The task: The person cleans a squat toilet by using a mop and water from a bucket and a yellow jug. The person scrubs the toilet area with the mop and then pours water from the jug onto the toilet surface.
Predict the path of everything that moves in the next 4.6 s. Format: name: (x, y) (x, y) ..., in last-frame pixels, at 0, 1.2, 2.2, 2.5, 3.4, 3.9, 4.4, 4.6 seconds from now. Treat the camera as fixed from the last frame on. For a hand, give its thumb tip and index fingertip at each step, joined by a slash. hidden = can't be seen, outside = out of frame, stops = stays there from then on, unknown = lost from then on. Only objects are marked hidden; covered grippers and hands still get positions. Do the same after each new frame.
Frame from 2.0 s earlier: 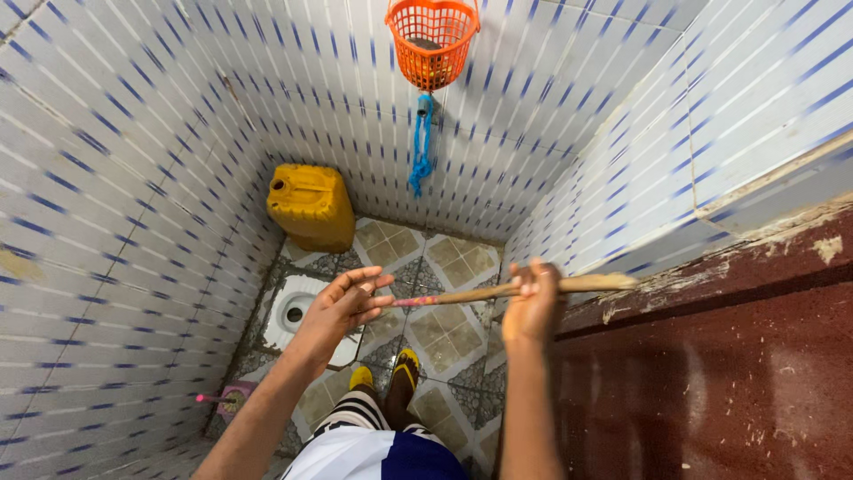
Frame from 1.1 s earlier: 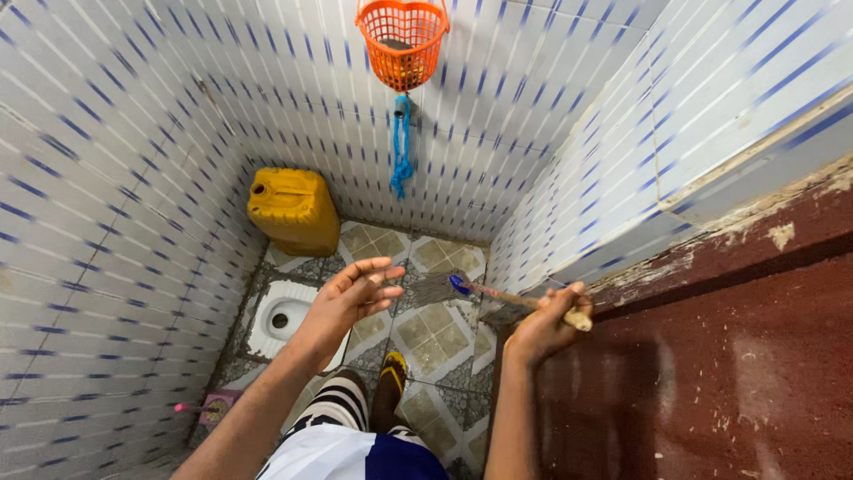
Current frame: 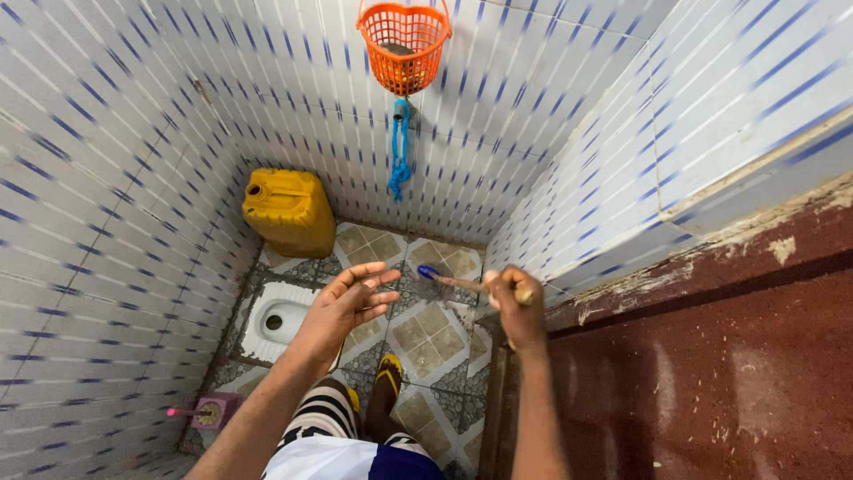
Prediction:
wooden-handled mop with blue socket: (464, 284) (407, 234) (472, 230) (450, 224) (417, 221) (468, 232) (470, 240) (496, 236)
left hand: (368, 279)/(383, 267) (250, 228)/(271, 216) (371, 188)/(383, 181) (365, 185)/(379, 179) (361, 179)/(376, 173) (363, 180)/(377, 174) (391, 179)/(406, 174) (392, 186)/(406, 180)
right hand: (505, 274)/(508, 291) (467, 195)/(464, 197) (532, 192)/(521, 205) (485, 200)/(481, 213) (442, 180)/(451, 207) (490, 194)/(491, 212) (506, 206)/(501, 210) (551, 197)/(539, 200)

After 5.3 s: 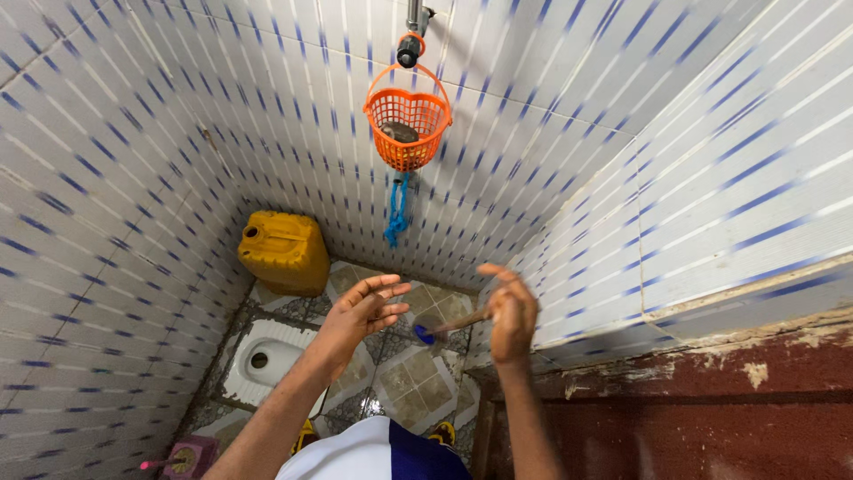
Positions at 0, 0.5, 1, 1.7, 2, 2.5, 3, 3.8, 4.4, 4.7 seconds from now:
wooden-handled mop with blue socket: (460, 323) (460, 315) (447, 314) (445, 310) (423, 316) (405, 319) (450, 334) (462, 319) (453, 318) (448, 317)
left hand: (380, 293)/(396, 280) (370, 292)/(383, 281) (369, 295)/(383, 282) (356, 297)/(372, 283) (355, 300)/(371, 289) (359, 302)/(375, 289) (365, 305)/(379, 293) (372, 302)/(388, 287) (366, 300)/(380, 287) (362, 300)/(377, 286)
right hand: (517, 288)/(500, 277) (519, 278)/(507, 286) (500, 274)/(494, 289) (509, 263)/(492, 272) (457, 282)/(450, 294) (429, 275)/(427, 300) (486, 292)/(486, 319) (513, 280)/(504, 293) (514, 280)/(506, 295) (512, 274)/(498, 283)

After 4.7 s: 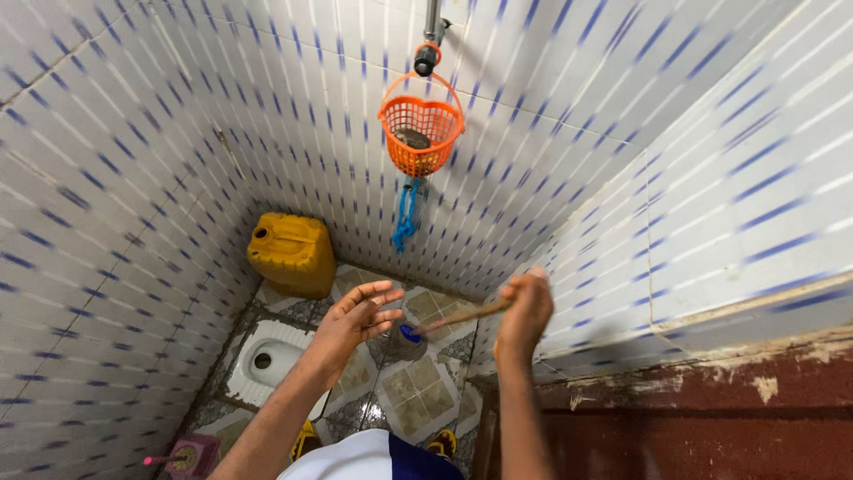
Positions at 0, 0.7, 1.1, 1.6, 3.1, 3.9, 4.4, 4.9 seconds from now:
wooden-handled mop with blue socket: (458, 317) (432, 321) (427, 320) (409, 315) (485, 318) stops
left hand: (375, 297)/(390, 284) (368, 296)/(382, 285) (359, 295)/(374, 284) (347, 298)/(360, 284) (391, 301)/(404, 289) (375, 306)/(389, 295) (374, 305)/(388, 294) (382, 303)/(395, 291)
right hand: (524, 276)/(510, 286) (477, 278)/(469, 288) (478, 276)/(474, 295) (456, 271)/(449, 282) (519, 275)/(512, 274) (528, 277)/(520, 290) (532, 278)/(521, 295) (537, 278)/(531, 290)

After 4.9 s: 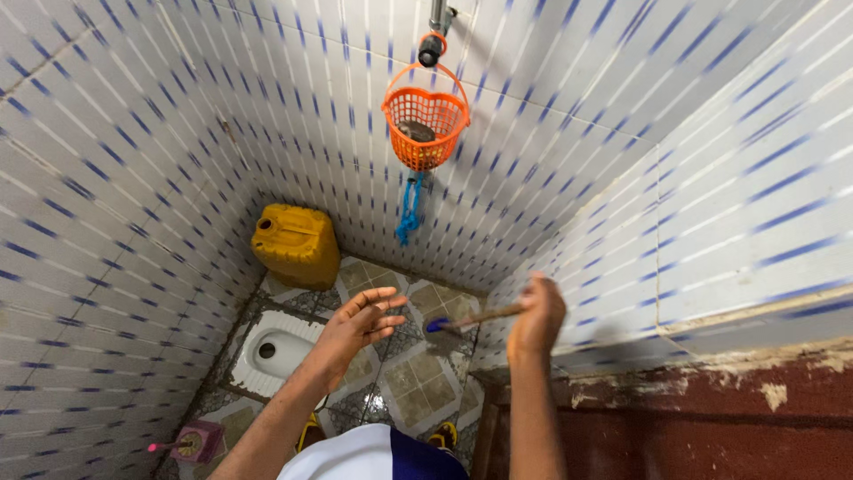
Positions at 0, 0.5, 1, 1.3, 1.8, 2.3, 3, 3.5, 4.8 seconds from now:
wooden-handled mop with blue socket: (477, 317) (471, 310) (461, 304) (463, 297) (457, 298) (428, 299) (389, 319) (399, 302) (363, 290)
left hand: (378, 304)/(392, 292) (378, 300)/(393, 290) (368, 300)/(383, 288) (362, 301)/(377, 288) (358, 302)/(373, 287) (348, 305)/(362, 294) (339, 310)/(351, 295) (400, 302)/(408, 299) (390, 261)/(389, 272)
right hand: (537, 280)/(530, 292) (528, 277)/(521, 292) (521, 266)/(512, 283) (527, 258)/(519, 275) (508, 265)/(499, 278) (461, 265)/(455, 277) (414, 285)/(416, 306) (379, 308)/(385, 296) (480, 308)/(469, 299)

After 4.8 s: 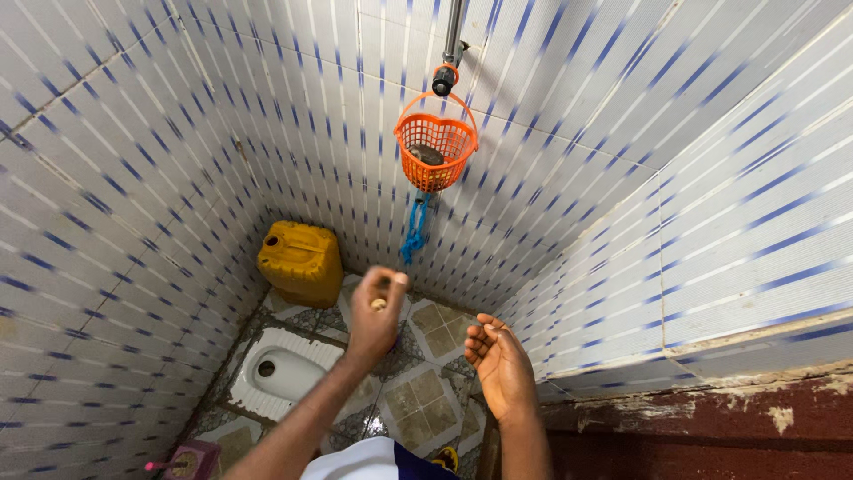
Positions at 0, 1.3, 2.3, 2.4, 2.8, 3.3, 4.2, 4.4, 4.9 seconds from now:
wooden-handled mop with blue socket: (378, 307) (387, 326) (396, 291) (408, 295) (398, 294) (446, 334) (495, 366) (492, 363) (451, 322)
left hand: (406, 279)/(404, 290) (404, 272)/(402, 269) (419, 276)/(419, 273) (433, 288)/(436, 285) (418, 278)/(416, 284) (472, 336)/(456, 347) (429, 309)/(442, 305) (356, 301)/(374, 293) (327, 310)/(343, 300)
right hand: (492, 327)/(481, 318) (500, 333)/(490, 324) (503, 340)/(492, 331) (503, 340)/(493, 331) (507, 342)/(496, 333) (460, 339)/(451, 337) (506, 351)/(498, 363) (507, 351)/(498, 354) (459, 316)/(453, 320)

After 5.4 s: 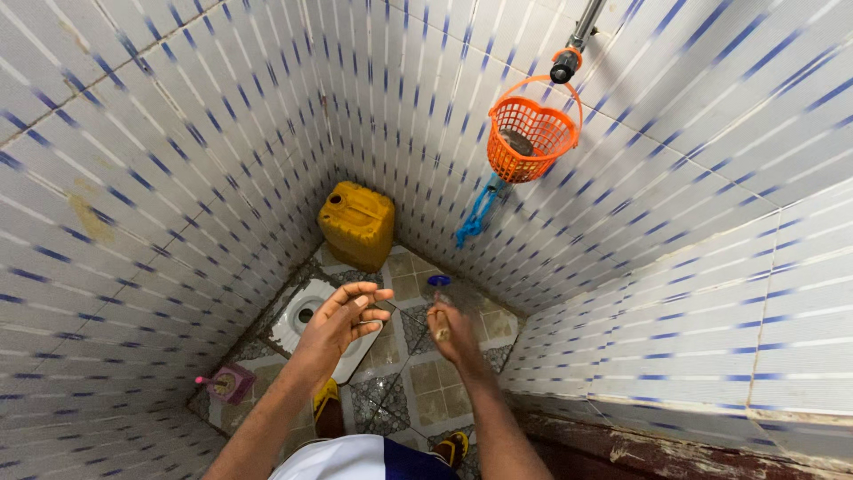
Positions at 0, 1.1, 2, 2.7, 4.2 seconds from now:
wooden-handled mop with blue socket: (440, 304) (498, 358) (518, 346) (448, 294) (462, 317)
left hand: (360, 298)/(375, 290) (441, 292)/(455, 285) (426, 275)/(440, 269) (373, 290)/(388, 282) (355, 284)/(370, 275)
right hand: (432, 314)/(433, 314) (509, 356)/(507, 365) (543, 340)/(532, 342) (454, 301)/(452, 300) (491, 306)/(474, 306)

